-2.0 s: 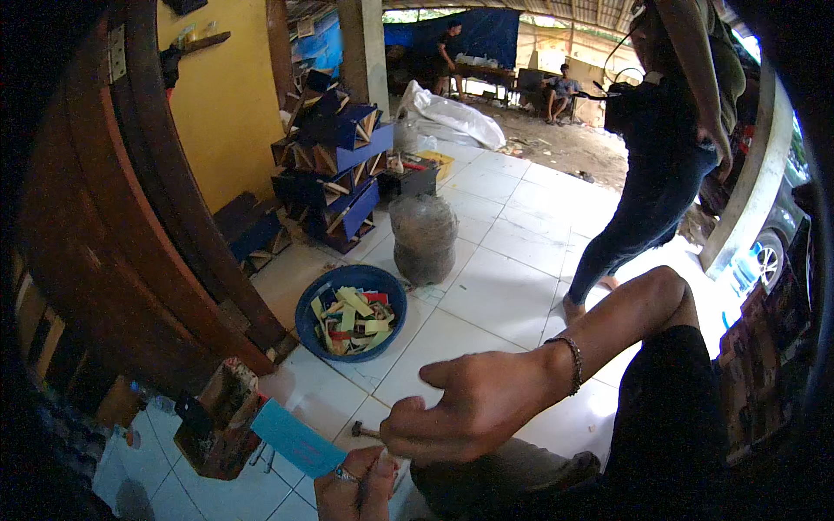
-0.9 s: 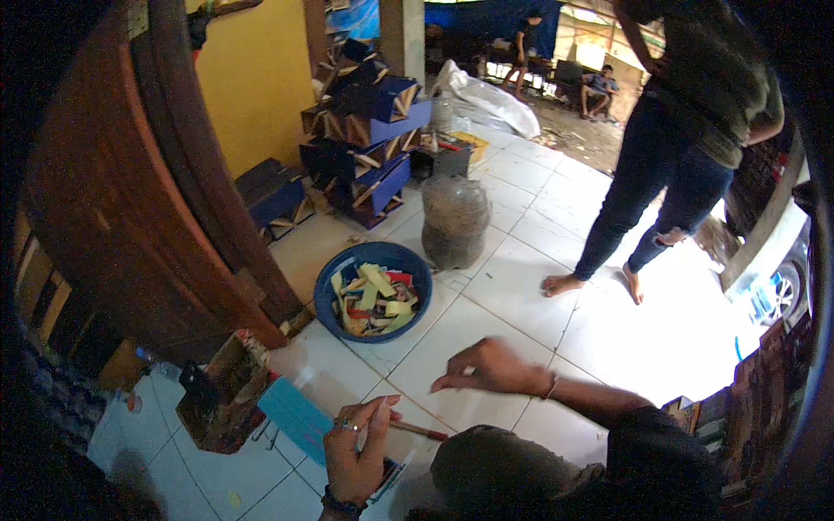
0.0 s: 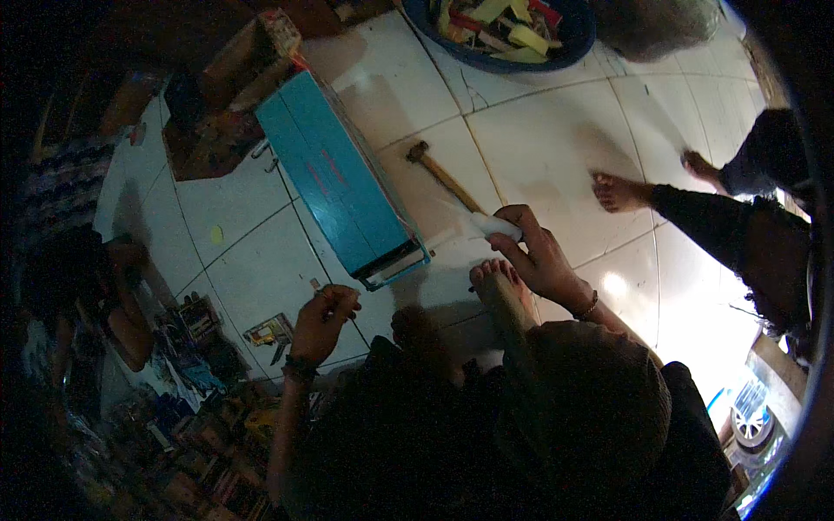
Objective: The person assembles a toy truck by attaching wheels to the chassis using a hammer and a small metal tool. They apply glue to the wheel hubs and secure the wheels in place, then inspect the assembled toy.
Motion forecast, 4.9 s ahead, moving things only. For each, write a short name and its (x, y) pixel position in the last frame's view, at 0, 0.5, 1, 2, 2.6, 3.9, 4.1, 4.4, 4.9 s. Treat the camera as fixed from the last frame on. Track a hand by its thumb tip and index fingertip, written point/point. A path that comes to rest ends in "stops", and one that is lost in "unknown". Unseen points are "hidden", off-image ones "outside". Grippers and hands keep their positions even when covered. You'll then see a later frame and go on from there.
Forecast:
white glue bottle: (496, 227) (486, 254) (476, 249) (483, 255) (478, 255) (489, 255) (499, 237) (409, 245) (346, 211)
left hand: (354, 299)/(357, 298) (398, 371)/(394, 356) (405, 368)/(397, 353) (403, 368)/(398, 350) (404, 365)/(398, 346) (400, 359)/(392, 344) (396, 339)/(391, 327) (394, 299)/(383, 283) (392, 279)/(389, 270)
right hand: (497, 239)/(499, 216) (480, 265)/(484, 244) (469, 260)/(475, 244) (477, 266)/(481, 248) (472, 268)/(476, 249) (480, 266)/(490, 245) (486, 247)/(490, 225) (406, 262)/(401, 239) (345, 233)/(356, 208)

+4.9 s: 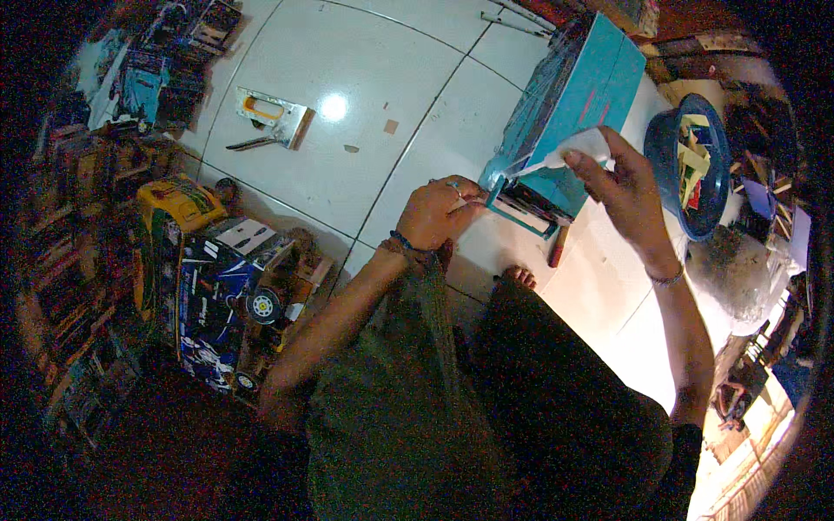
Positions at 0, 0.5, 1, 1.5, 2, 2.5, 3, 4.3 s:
white glue bottle: (580, 147) (549, 140) (540, 138) (529, 134) (518, 131) (507, 138) (493, 145) (649, 146)
left hand: (481, 210)/(478, 199) (482, 210)/(480, 199) (478, 226)/(471, 205) (472, 224)/(463, 214) (470, 218)/(464, 212) (470, 217)/(463, 213) (470, 217)/(464, 214) (477, 145)/(461, 128)
right hand: (571, 159)/(573, 150) (536, 151)/(543, 133) (526, 152)/(536, 128) (515, 150)/(527, 120) (505, 149)/(514, 119) (493, 155)/(504, 121) (480, 163)/(493, 134) (635, 149)/(635, 145)

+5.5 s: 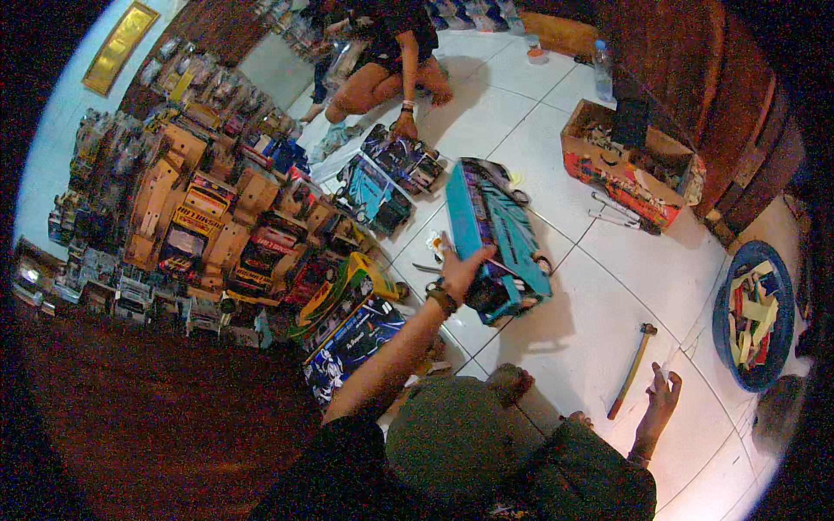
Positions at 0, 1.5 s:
teal toy truck: (498, 240) (430, 177)
white glue bottle: (663, 376) (637, 395)
left hand: (488, 247)/(437, 235) (414, 185)/(415, 182)
right hand: (659, 377)/(658, 370) (630, 393)/(640, 388)

